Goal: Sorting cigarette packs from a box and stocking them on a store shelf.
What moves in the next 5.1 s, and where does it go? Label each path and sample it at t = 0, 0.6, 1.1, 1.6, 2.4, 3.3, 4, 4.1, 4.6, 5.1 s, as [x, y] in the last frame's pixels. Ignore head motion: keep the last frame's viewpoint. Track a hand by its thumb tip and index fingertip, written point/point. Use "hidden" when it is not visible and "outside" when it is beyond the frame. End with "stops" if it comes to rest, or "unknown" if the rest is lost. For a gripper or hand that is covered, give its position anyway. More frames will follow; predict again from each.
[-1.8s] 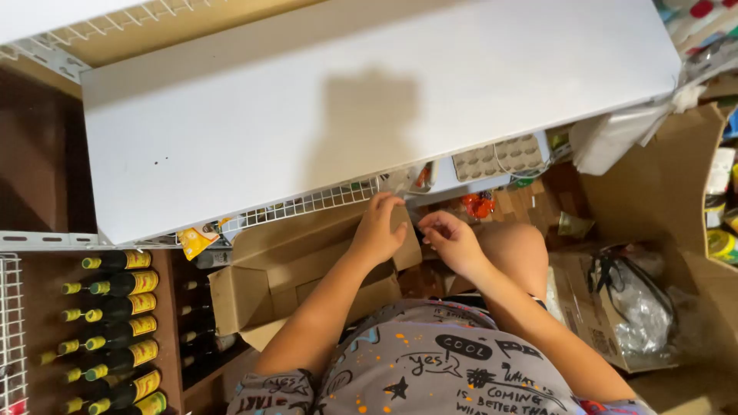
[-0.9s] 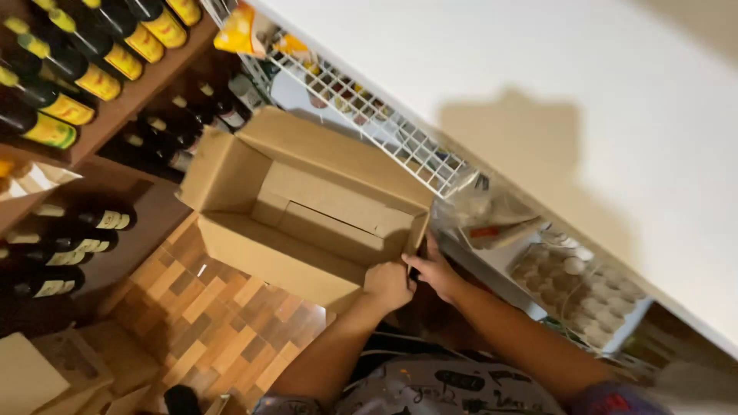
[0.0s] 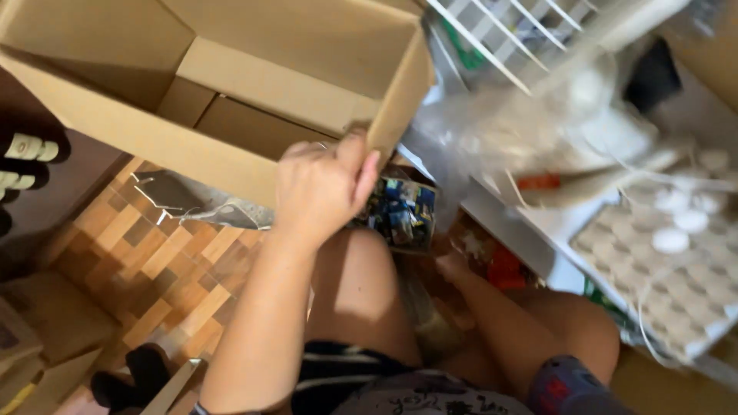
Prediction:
empty cardboard box with open flaps: [225, 86] [206, 70] [174, 43] [154, 58] [305, 57] stops
cardboard box of cigarette packs: [400, 213] [391, 212] [406, 237] outside hidden outside hidden hidden outside outside
left hand: [374, 152]/[358, 135] [364, 168]/[346, 168] [380, 143]/[360, 138] [396, 146]/[379, 88] [653, 211]/[673, 210] [583, 194]/[594, 208] outside [705, 345]/outside [622, 275]/[721, 211] [601, 276]/[703, 208]
right hand: [431, 251]/[432, 237] [426, 239]/[425, 234] [460, 251]/[458, 247] [578, 334]/[563, 322] outside outside outside outside outside outside

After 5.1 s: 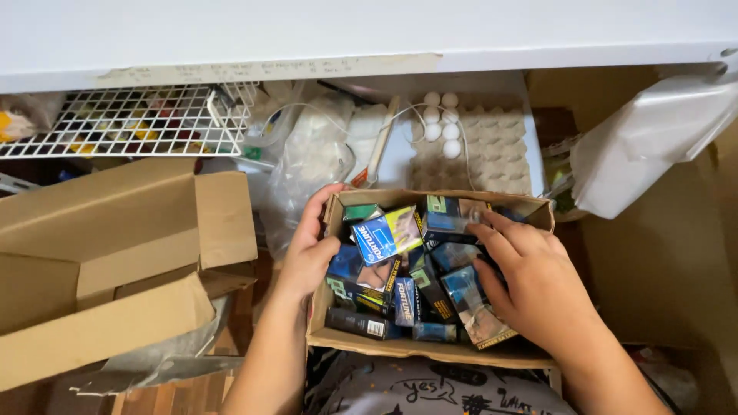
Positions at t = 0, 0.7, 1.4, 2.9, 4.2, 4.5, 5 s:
cardboard box of cigarette packs: [432, 274] [435, 269] [432, 235] [450, 243] stops
blue cigarette pack with eye picture: [458, 218] [463, 223] [458, 216] [468, 172] [464, 144] [456, 161] [460, 163]
left hand: [336, 249]/[341, 189] [343, 246]/[345, 186] [345, 210]/[331, 199] [446, 187]/[445, 147] [456, 170]/[454, 139] [441, 145]/[440, 131] [447, 141]/[442, 122]
right hand: [479, 267]/[474, 228] [488, 253]/[492, 231] [465, 228]/[475, 187] [463, 181]/[475, 155] [464, 174]/[495, 153] [485, 159]/[495, 153] [500, 140]/[491, 140]

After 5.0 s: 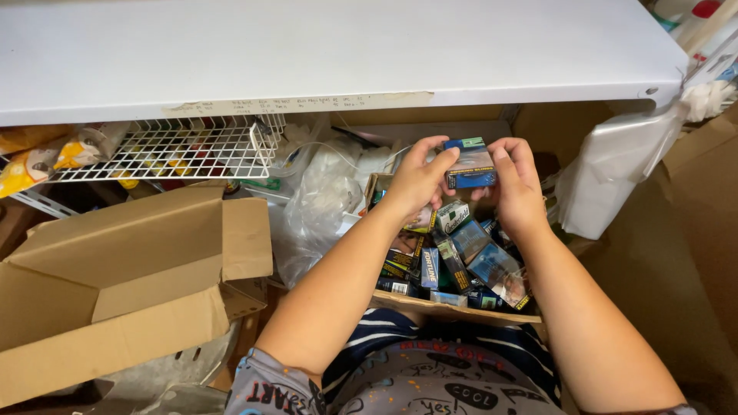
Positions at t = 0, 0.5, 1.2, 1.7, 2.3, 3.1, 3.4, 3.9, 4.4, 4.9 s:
blue cigarette pack with eye picture: [468, 163] [467, 155] [456, 165] [457, 168] [603, 87] [644, 47] [625, 37] stops
left hand: [456, 151]/[450, 140] [456, 155]/[443, 138] [425, 131]/[447, 140] [441, 136]/[455, 142] [593, 68]/[571, 49] [630, 73]/[641, 56] [605, 67]/[621, 32] [590, 60]/[611, 32] [589, 58]/[610, 36] [593, 55]/[611, 35]
right hand: [499, 149]/[492, 150] [468, 171]/[477, 141] [479, 182]/[480, 146] [482, 170]/[483, 152] [622, 100]/[640, 81] [652, 76]/[663, 60] [650, 61]/[645, 36] [650, 57]/[647, 22] stops

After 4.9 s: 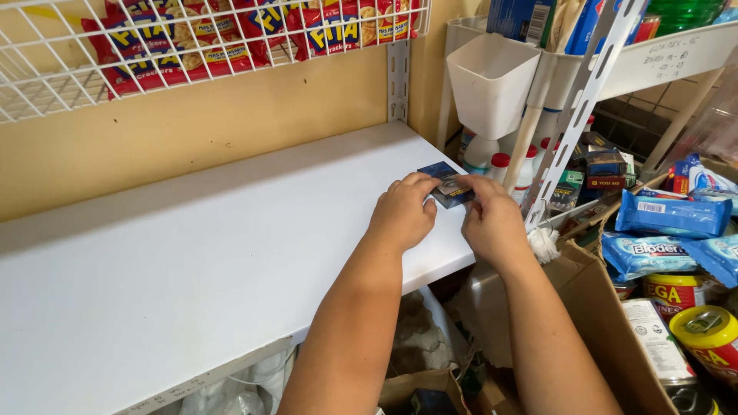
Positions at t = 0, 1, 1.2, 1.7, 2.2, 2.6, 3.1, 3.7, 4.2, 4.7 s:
left hand: [430, 204]/[437, 183] [432, 201]/[439, 186] [432, 200]/[438, 185] [429, 194]/[433, 160] [421, 302]/[441, 272] outside/[398, 397] outside/[377, 404] [360, 391]/[363, 384] [334, 400]/[363, 380] outside/[366, 382]
right hand: [476, 207]/[461, 178] [473, 206]/[461, 177] [473, 206]/[461, 177] [493, 213]/[477, 182] [480, 271]/[467, 251] [400, 398]/[387, 382] outside outside outside outside

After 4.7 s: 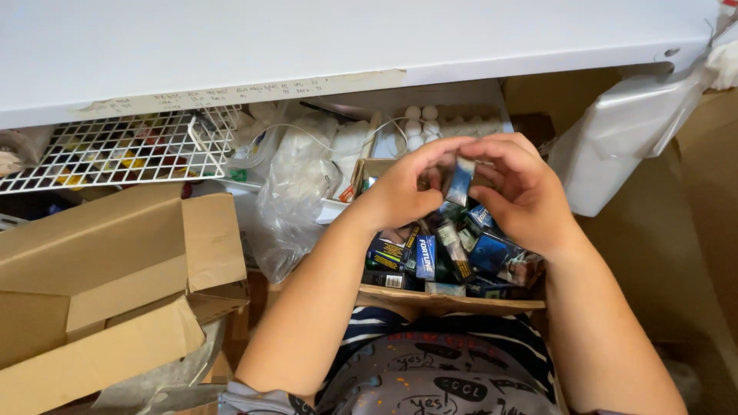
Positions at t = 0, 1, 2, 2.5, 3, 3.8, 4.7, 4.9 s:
blue cigarette pack with eye picture: [459, 182] [469, 167] [453, 160] [457, 157] [449, 136] [452, 136] [447, 120] [447, 122]
left hand: [438, 199]/[473, 144] [456, 184]/[464, 157] [441, 138]/[435, 132] [444, 136]/[439, 141] [437, 123]/[428, 115] [433, 121]/[437, 106] [420, 113]/[433, 94] [425, 116]/[439, 98]
right hand: [473, 195]/[468, 154] [473, 182]/[477, 155] [471, 161]/[463, 147] [476, 151]/[465, 145] [463, 161]/[469, 144] [458, 174]/[463, 161] [476, 157]/[481, 137] [483, 150]/[476, 141]

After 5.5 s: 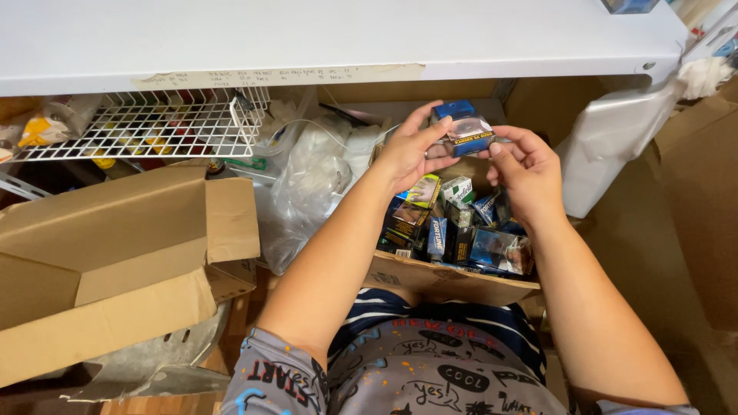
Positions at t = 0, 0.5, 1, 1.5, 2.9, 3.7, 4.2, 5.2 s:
blue cigarette pack with eye picture: [464, 128] [464, 130] [464, 131] [464, 131] [619, 78] [645, 58] [647, 55] [643, 46]
left hand: [444, 121]/[440, 102] [443, 119]/[445, 112] [441, 118]/[449, 122] [441, 118]/[449, 121] [601, 77]/[599, 34] [637, 25]/outside [637, 3]/[624, 6] outside/[620, 15]
right hand: [494, 146]/[493, 131] [492, 147]/[491, 130] [490, 149]/[487, 130] [490, 149]/[487, 132] [659, 97]/[648, 100] [661, 93]/[684, 79] [623, 111]/[652, 74] [623, 71]/[684, 54]

